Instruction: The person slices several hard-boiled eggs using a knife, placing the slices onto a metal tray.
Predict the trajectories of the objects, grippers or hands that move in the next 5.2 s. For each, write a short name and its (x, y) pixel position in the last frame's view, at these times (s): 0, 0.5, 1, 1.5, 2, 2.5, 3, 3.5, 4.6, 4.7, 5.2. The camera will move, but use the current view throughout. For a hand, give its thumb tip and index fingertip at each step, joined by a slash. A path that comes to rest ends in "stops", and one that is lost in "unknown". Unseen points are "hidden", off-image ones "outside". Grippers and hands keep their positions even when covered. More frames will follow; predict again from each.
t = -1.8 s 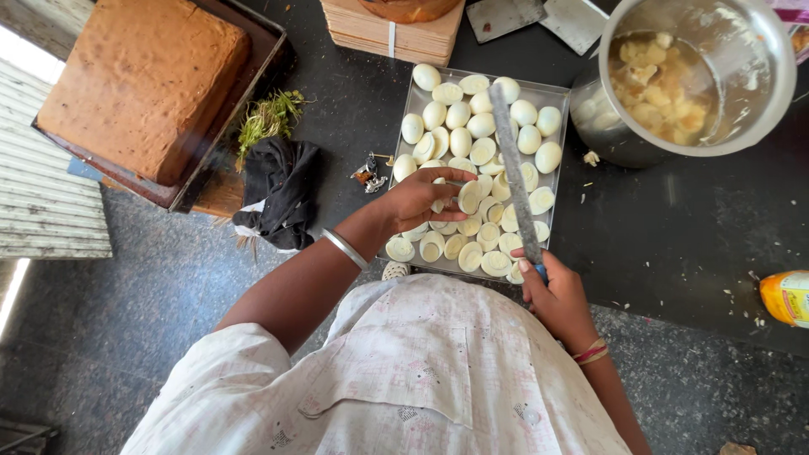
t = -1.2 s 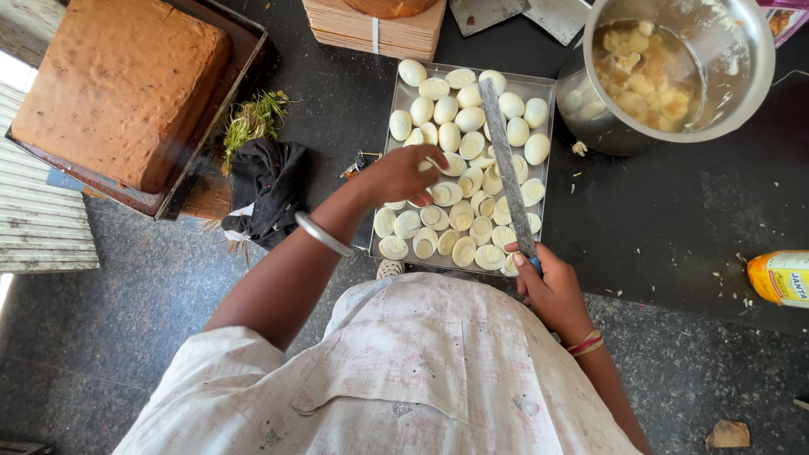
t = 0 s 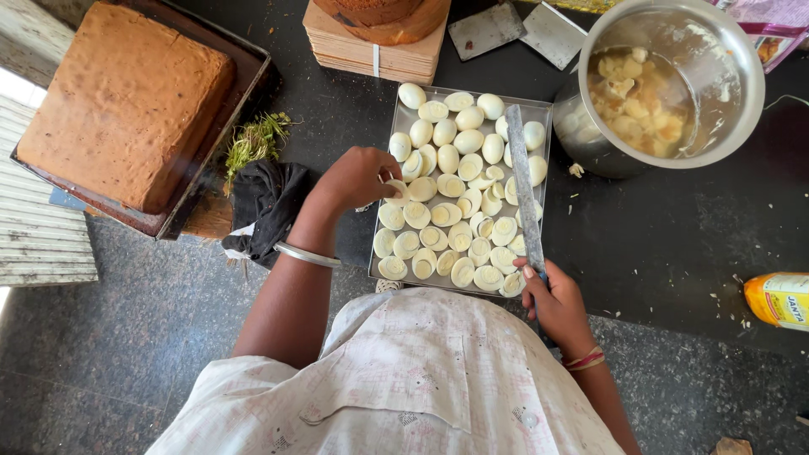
long knife with blue handle: (526, 202) (513, 200) (516, 204) (506, 199) (512, 160) (507, 100) (484, 138) (452, 185) (444, 188) (453, 179) (495, 179)
peeled boiled egg: (396, 190) (402, 161) (398, 166) (398, 166) (398, 166) (398, 166) (398, 166) (398, 166) (398, 166) (398, 166) hidden
peeled boiled egg: (396, 185) (396, 185) (396, 185) (402, 190) (462, 186) (501, 185) (486, 176) (436, 164) (431, 190) (422, 191) (383, 179)
left hand: (395, 197)/(396, 179) (400, 163)/(389, 150) (404, 184)/(383, 169) (406, 207)/(398, 162) (465, 166)/(480, 167) (490, 184)/(513, 162) (477, 166)/(495, 153) (422, 152)/(444, 140) (419, 156)/(455, 165) (414, 166)/(440, 164) (385, 179)/(395, 167)
right hand: (527, 270)/(514, 265) (518, 266)/(506, 263) (518, 268)/(506, 264) (511, 269)/(499, 264) (513, 251)/(500, 240) (505, 226)/(508, 216) (492, 236)/(503, 232) (483, 259)/(489, 249) (474, 258)/(476, 244) (477, 256)/(476, 244) (498, 254)/(492, 246)

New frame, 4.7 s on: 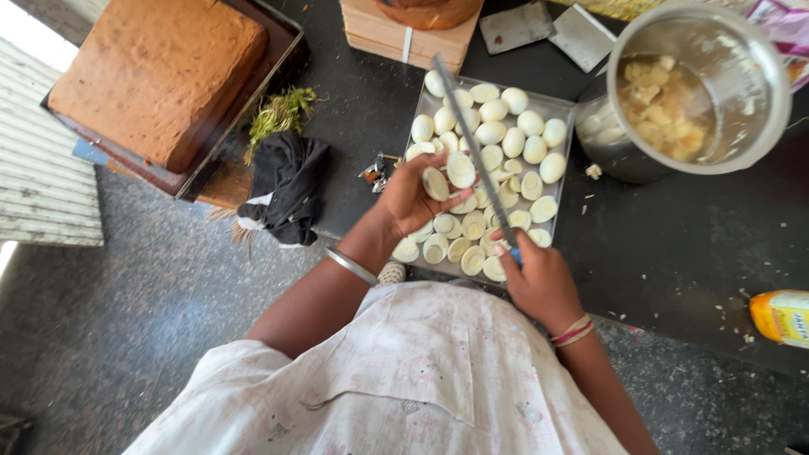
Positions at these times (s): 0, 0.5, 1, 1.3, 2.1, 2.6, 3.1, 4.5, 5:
long knife with blue handle: (479, 167) (522, 171) (522, 176) (515, 177) (526, 178) (541, 179) (525, 178) (484, 189) (471, 189)
peeled boiled egg: (447, 177) (406, 162) (389, 155) (412, 172) hidden hidden hidden hidden hidden
peeled boiled egg: (448, 176) (448, 176) (448, 176) (448, 176) (448, 176) (456, 179) (474, 195) (452, 123) (455, 165)
left hand: (440, 151)/(466, 152) (407, 162)/(418, 151) (396, 162)/(392, 144) (412, 178)/(409, 165) (452, 196)/(455, 164) (455, 201)/(450, 169) (480, 202)/(490, 181) (442, 115)/(458, 97) (433, 148)/(461, 145)
right hand: (496, 247)/(496, 236) (518, 247)/(512, 239) (518, 254)/(511, 246) (516, 256)/(510, 250) (523, 258)/(516, 252) (532, 258)/(523, 250) (523, 258)/(516, 250) (503, 269)/(504, 258) (498, 262)/(499, 252)

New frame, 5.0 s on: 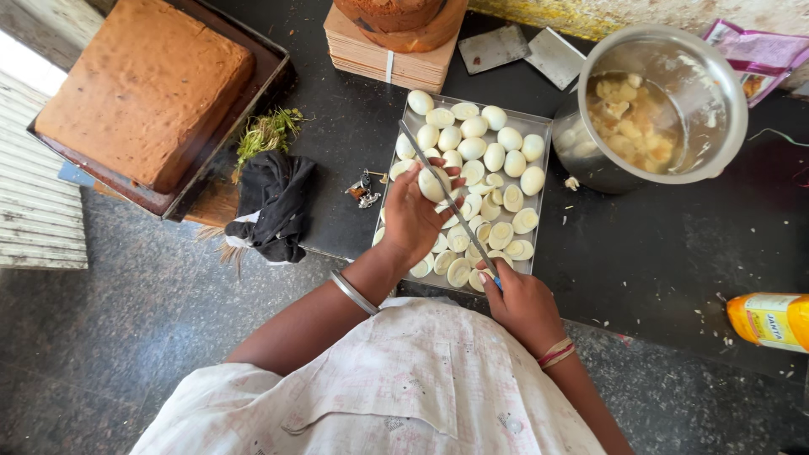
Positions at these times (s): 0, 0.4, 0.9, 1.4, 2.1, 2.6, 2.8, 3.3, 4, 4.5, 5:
long knife with blue handle: (453, 206) (460, 204) (481, 192) (537, 185) (526, 195) (518, 198) (528, 200) (562, 201) (571, 196) (586, 195) (617, 188)
peeled boiled egg: (435, 183) (460, 201) (469, 201) (425, 193) (409, 178) (450, 175) (455, 179) hidden hidden hidden hidden
peeled boiled egg: (451, 159) (451, 159) (451, 159) (451, 159) (451, 159) (457, 161) (460, 161) (465, 162) (502, 129) (571, 215) (600, 217)
left hand: (414, 167)/(441, 164) (425, 173)/(469, 181) (435, 171)/(482, 177) (423, 190)/(436, 183) (412, 192)/(406, 172) (442, 198)/(452, 179) (447, 195)/(454, 175) (444, 166)/(466, 163) (486, 149)/(494, 117) (550, 214)/(564, 206) (585, 212)/(603, 206)
right hand: (482, 276)/(483, 266) (485, 276)/(488, 266) (491, 269)/(487, 259) (516, 264)/(508, 257) (516, 272)/(506, 263) (514, 273)/(506, 266) (523, 275)/(514, 267) (546, 277)/(535, 269) (554, 272)/(547, 262) (568, 279)/(569, 264) (586, 273)/(575, 277)

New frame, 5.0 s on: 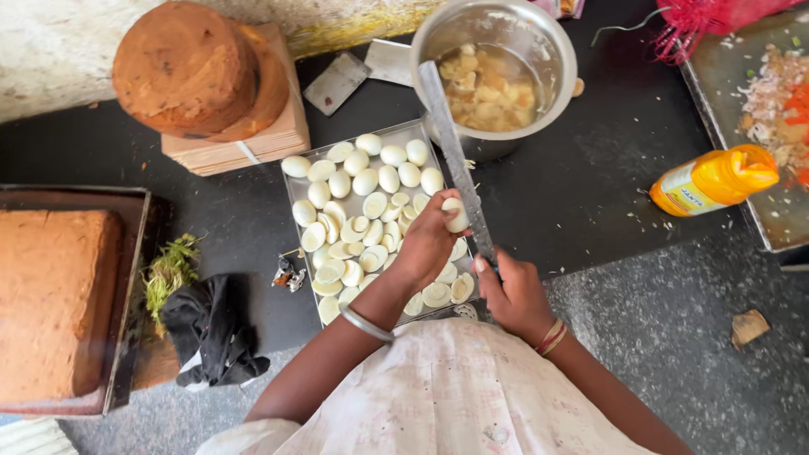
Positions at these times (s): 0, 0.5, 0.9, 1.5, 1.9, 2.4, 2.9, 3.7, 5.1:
long knife with blue handle: (461, 177) (432, 193) (423, 199) (392, 215) (420, 200) (429, 209) (444, 211) (481, 211) (451, 210)
peeled boiled egg: (455, 214) (408, 175) (417, 207) (409, 237) (358, 236) (337, 216) (335, 219) hidden hidden
left hand: (454, 208)/(466, 194) (403, 168)/(414, 150) (412, 202)/(427, 189) (393, 225)/(415, 209) (357, 242)/(365, 223) (341, 201)/(344, 202) (337, 224)/(330, 210) (402, 185)/(392, 177) (423, 203)/(415, 165)
right hand: (480, 262)/(477, 268) (457, 268)/(464, 269) (450, 274)/(457, 274) (433, 276)/(445, 275) (444, 272)/(442, 278) (449, 281)/(447, 287) (465, 281)/(462, 288) (492, 279)/(488, 286) (472, 276)/(468, 282)

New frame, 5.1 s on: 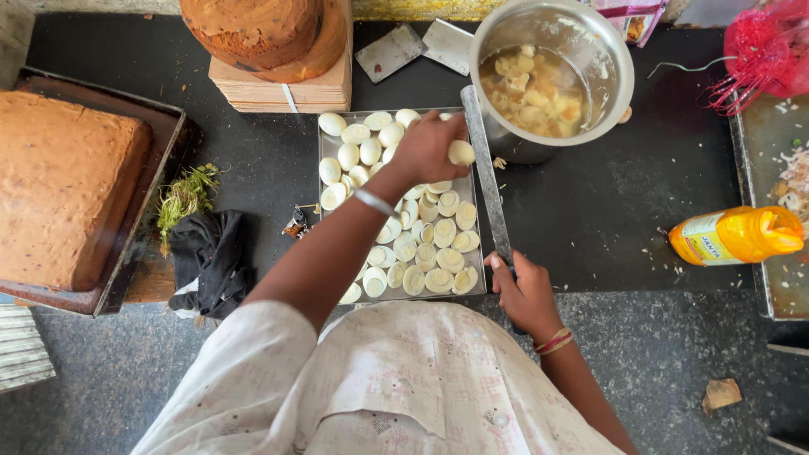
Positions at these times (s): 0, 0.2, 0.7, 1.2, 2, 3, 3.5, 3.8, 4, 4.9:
long knife with blue handle: (489, 190) (491, 181) (426, 107) (407, 186) (415, 178) (492, 203) (502, 208) (501, 202) (494, 204) (528, 198)
peeled boiled egg: (461, 153) (445, 156) (436, 179) (387, 171) (432, 218) (452, 172) (452, 174) (441, 164) (446, 145) hidden
left hand: (461, 178)/(463, 139) (452, 162)/(453, 145) (427, 171)/(447, 159) (374, 159)/(395, 145) (413, 209)/(441, 198) (448, 180)/(460, 160) (450, 167)/(450, 153) (443, 173)/(438, 157) (442, 162)/(444, 141) (433, 173)/(452, 164)
right hand: (494, 259)/(487, 265) (493, 257)/(486, 261) (443, 213)/(448, 208) (435, 265)/(444, 261) (441, 261)/(453, 258) (496, 280)/(493, 286) (503, 281)/(500, 288) (502, 274)/(498, 280) (499, 272)/(494, 280) (519, 269)/(512, 275)

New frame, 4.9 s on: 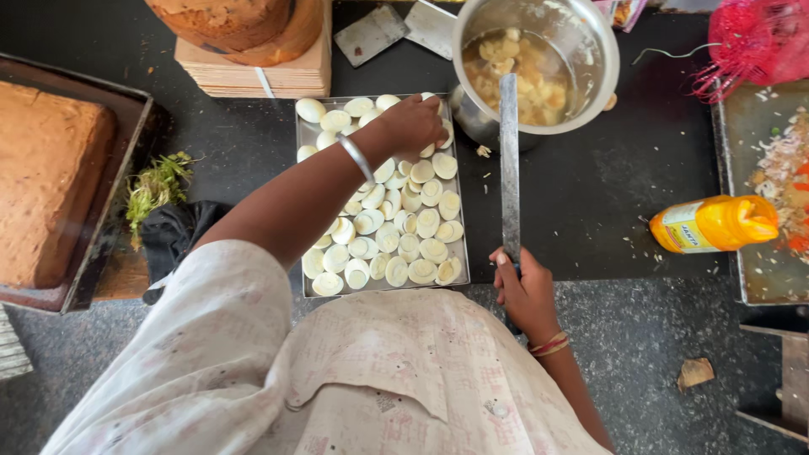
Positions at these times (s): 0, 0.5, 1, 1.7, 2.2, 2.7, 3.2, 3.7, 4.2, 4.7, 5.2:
long knife with blue handle: (511, 183) (483, 172) (390, 100) (388, 165) (391, 153) (452, 169) (461, 198) (465, 190) (469, 187) (468, 191) (460, 196)
peeled boiled egg: (427, 145) (420, 165) (373, 175) (331, 160) (375, 205) (377, 204) (406, 135) (385, 123) (381, 132) hidden hidden
left hand: (416, 155)/(435, 146) (420, 152)/(431, 149) (397, 162)/(408, 143) (358, 140)/(379, 128) (401, 193)/(419, 171) (397, 194)/(413, 181) (414, 130)/(414, 135) (398, 126)/(402, 117) (393, 151)/(388, 127) (405, 152)/(393, 125) (402, 144)/(395, 118)
right hand: (499, 256)/(492, 261) (487, 250)/(484, 253) (410, 194)/(421, 196) (409, 244)/(414, 240) (420, 236)/(433, 236) (451, 231)/(450, 238) (464, 254)/(461, 265) (468, 250)/(464, 260) (468, 247)/(465, 258) (468, 253)/(464, 263) (463, 258)/(460, 267)

